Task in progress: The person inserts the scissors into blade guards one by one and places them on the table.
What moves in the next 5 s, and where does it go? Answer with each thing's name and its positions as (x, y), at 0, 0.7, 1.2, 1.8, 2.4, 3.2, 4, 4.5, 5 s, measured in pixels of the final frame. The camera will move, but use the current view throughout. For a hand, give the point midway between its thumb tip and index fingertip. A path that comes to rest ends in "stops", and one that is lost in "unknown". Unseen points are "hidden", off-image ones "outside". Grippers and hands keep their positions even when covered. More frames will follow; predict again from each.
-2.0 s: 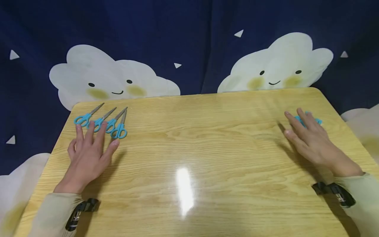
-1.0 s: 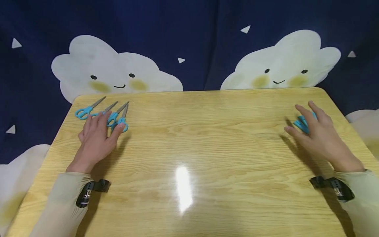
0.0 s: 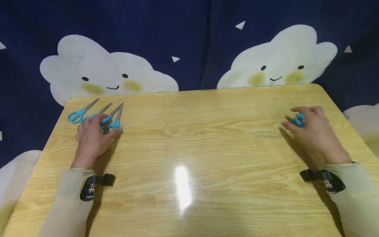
blue-handled scissors: (117, 122) (118, 123) (121, 124) (124, 125) (126, 127) (128, 127) (129, 126) (132, 124) (137, 124)
blue blade guard: (298, 123) (299, 123) (298, 123) (298, 125) (295, 126) (289, 127) (287, 120) (280, 113) (269, 117)
left hand: (115, 121) (120, 128) (120, 128) (122, 127) (121, 129) (125, 131) (124, 128) (126, 123) unknown
right hand: (290, 115) (293, 121) (296, 121) (301, 124) (295, 125) (290, 126) (289, 121) (286, 115) (277, 111)

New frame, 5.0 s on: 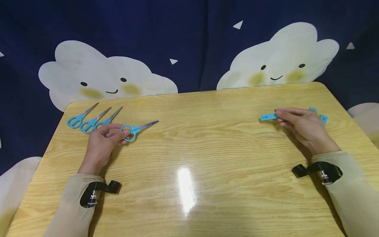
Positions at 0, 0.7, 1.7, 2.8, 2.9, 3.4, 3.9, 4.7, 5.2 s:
blue-handled scissors: (135, 128) (142, 127) (153, 127) (167, 126) (169, 126) (175, 125) (180, 124) (182, 123) (185, 124)
blue blade guard: (269, 117) (257, 112) (246, 110) (233, 112) (232, 112) (226, 114) (222, 115) (217, 117) (215, 119)
right hand: (278, 111) (269, 110) (258, 108) (245, 110) (245, 110) (239, 111) (234, 112) (230, 113) (228, 115)

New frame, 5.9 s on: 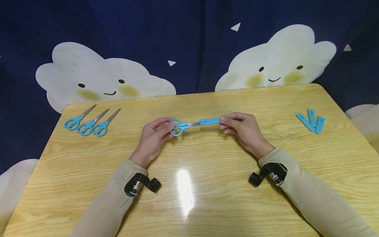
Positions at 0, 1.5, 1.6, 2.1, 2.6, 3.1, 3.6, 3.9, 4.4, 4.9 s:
left hand: (176, 122) (181, 125) stops

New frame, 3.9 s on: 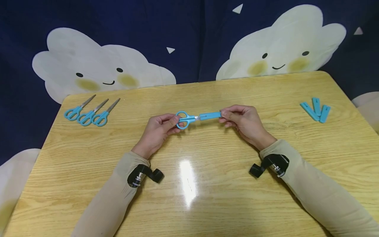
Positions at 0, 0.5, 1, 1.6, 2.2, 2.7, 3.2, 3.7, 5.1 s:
blue-handled scissors: (192, 118) (191, 118) (192, 119) (192, 120) (193, 121) (194, 121) (193, 121) (194, 121) (192, 107)
blue blade guard: (210, 116) (209, 116) (209, 117) (209, 118) (207, 119) (207, 120) (207, 120) (207, 119) (204, 105)
left hand: (182, 118) (181, 117) (182, 117) (182, 118) (183, 119) (184, 120) (184, 120) (185, 120) (183, 106)
right hand: (223, 112) (222, 113) (222, 114) (221, 115) (220, 116) (219, 117) (219, 117) (219, 115) (215, 102)

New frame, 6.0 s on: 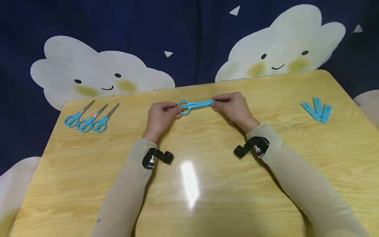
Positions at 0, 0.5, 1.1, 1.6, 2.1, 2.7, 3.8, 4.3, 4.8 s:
left hand: (182, 107) (182, 107) (183, 108) (183, 109) (183, 109) (183, 109) (159, 112) (144, 116) (136, 118)

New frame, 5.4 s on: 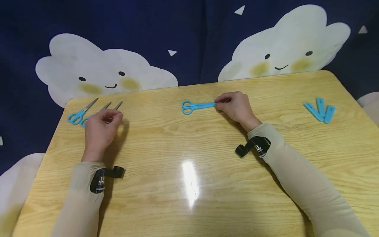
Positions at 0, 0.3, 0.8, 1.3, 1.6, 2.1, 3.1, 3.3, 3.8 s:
left hand: (122, 113) (110, 113) (102, 118) (103, 120) (103, 121) (106, 123) (109, 125) (109, 124) (109, 121)

